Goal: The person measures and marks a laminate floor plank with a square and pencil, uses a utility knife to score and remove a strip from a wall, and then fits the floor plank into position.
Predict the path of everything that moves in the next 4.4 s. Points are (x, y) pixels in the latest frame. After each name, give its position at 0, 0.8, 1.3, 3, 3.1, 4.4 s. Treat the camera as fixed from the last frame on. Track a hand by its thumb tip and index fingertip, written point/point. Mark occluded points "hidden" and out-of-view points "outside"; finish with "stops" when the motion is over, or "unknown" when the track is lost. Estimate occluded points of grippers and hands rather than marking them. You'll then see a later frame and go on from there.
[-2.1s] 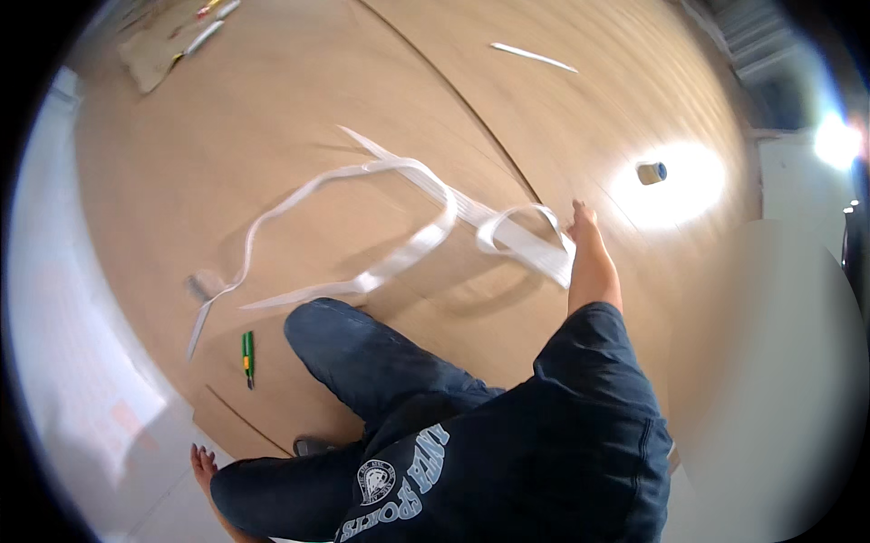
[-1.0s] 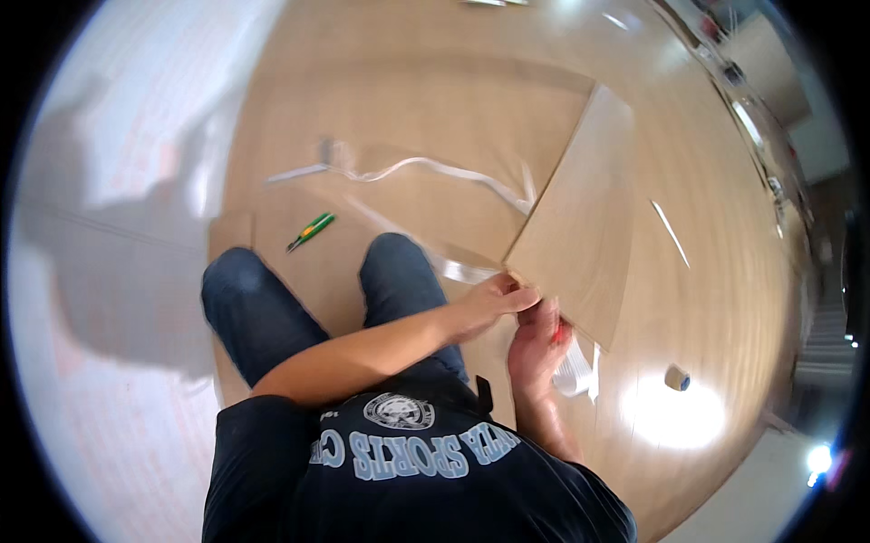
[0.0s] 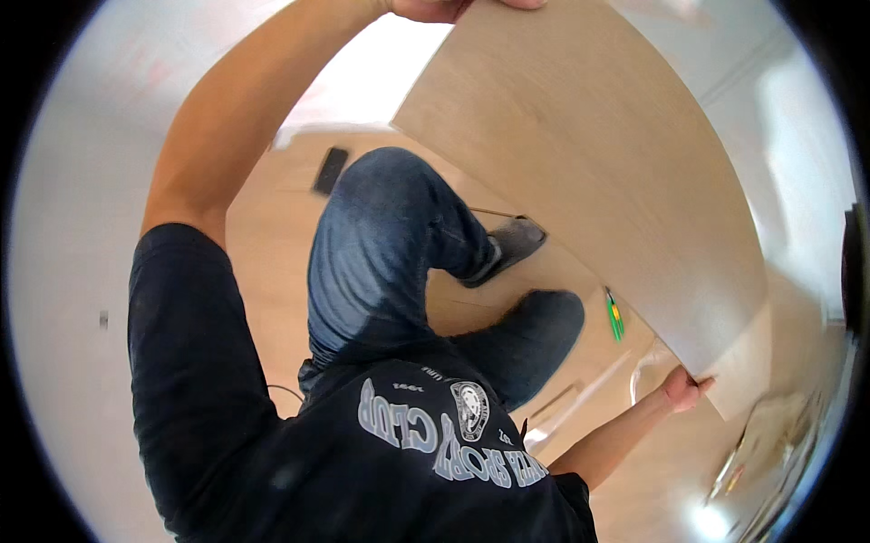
light wood laminate plank: (598, 176) (520, 277) (503, 285) (469, 268) (468, 265) (478, 287)
black smartphone: (330, 171) (365, 169) (276, 217) (253, 197) stops
red pencil: hidden (655, 322) (637, 298) (556, 288) (555, 287) (628, 316)
left hand: (544, 0)/(547, 23) (367, 186)/(347, 181) (286, 226)/(267, 227) (315, 169)/(314, 174) (315, 169)/(314, 174) (286, 174)/(280, 179)
right hand: (712, 380)/(716, 363) (645, 294)/(636, 288) (621, 280)/(616, 277) (545, 278)/(542, 286) (547, 278)/(544, 287) (626, 303)/(623, 315)

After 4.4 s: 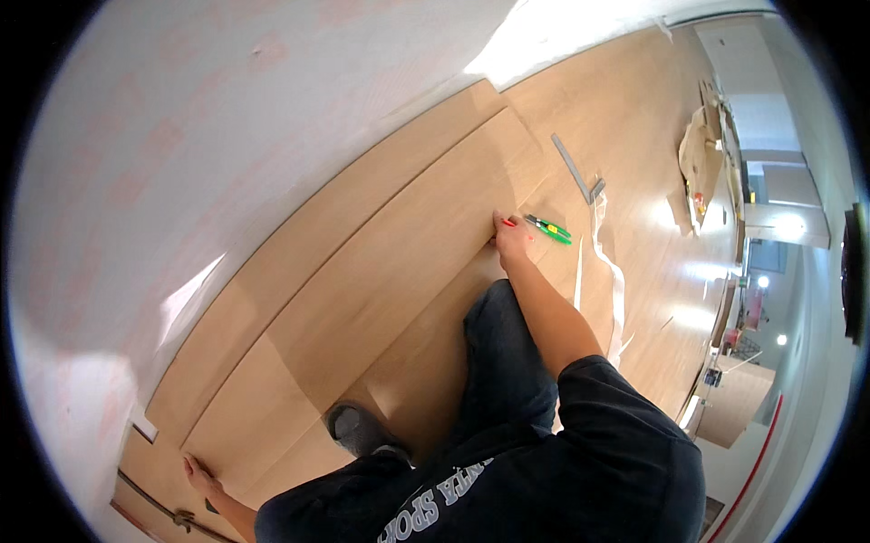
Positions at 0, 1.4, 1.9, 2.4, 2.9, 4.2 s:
light wood laminate plank: (360, 299) (401, 282) (392, 282) (388, 285) (316, 350) (312, 350)
red pencil: (508, 223) (527, 233) (523, 233) (528, 230) (547, 200) (548, 194)
left hand: (187, 453)/(188, 454) (187, 447)/(184, 447) (188, 446)/(186, 446) (191, 448)/(190, 446) (192, 429)/(195, 426) (193, 425)/(195, 425)
right hand: (498, 216)/(502, 224) (518, 214)/(530, 223) (518, 216)/(531, 226) (514, 215)/(527, 222) (538, 198)/(535, 199) (535, 210)/(540, 198)

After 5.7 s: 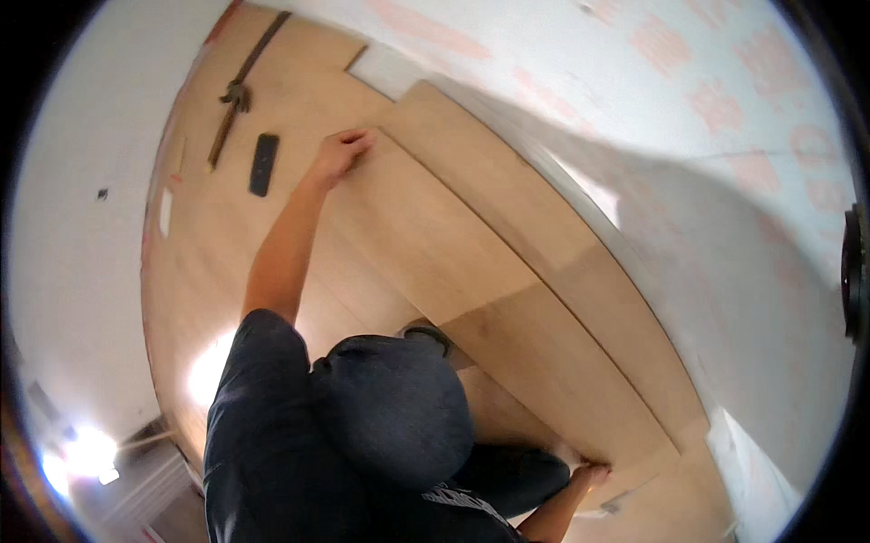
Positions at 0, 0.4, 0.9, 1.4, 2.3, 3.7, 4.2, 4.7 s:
light wood laminate plank: (496, 299) (492, 330) (500, 336) (505, 336) (490, 306) (494, 331) (499, 339) (491, 309)
red pencil: hidden (597, 467) (591, 463) (586, 464) hidden (602, 484) (581, 467) (557, 408)
left hand: (362, 142)/(363, 140) (331, 136)/(333, 133) (327, 127)/(330, 126) (330, 134)/(335, 130) (368, 143)/(365, 143) (343, 142)/(344, 133) (450, 281)/(483, 259) (471, 307)/(495, 267)
right hand: (612, 460)/(608, 453) (605, 453)/(600, 454) (604, 450)/(595, 461) (598, 455)/(593, 463) (618, 458)/(611, 456) (599, 469)/(598, 466) (592, 456)/(586, 466) (630, 441)/(638, 433)

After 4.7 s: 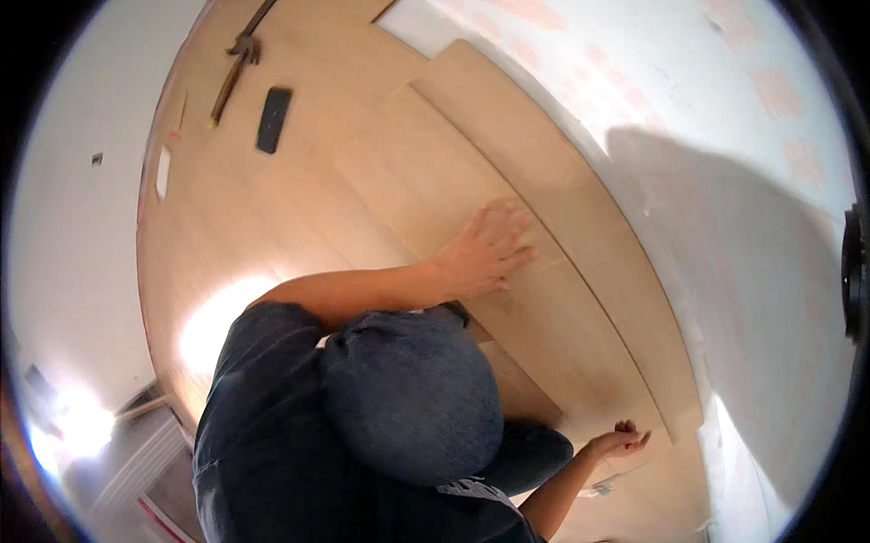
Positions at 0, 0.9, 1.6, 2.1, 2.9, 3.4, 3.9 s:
red pencil: (572, 387) (457, 101) (646, 397) (640, 387) (664, 444) (638, 468) (543, 448)
left hand: (504, 286)/(533, 248) (529, 295)/(544, 267) (505, 298)/(537, 266) (496, 287)/(531, 262) (480, 266)/(516, 246) (479, 267)/(519, 243) (616, 306)/(653, 281)
right hand: (637, 426)/(644, 418) (456, 104)/(461, 101) (653, 399)/(652, 395) (645, 391)/(642, 388) (664, 445)/(663, 442) (623, 470)/(634, 468) (520, 443)/(537, 449)

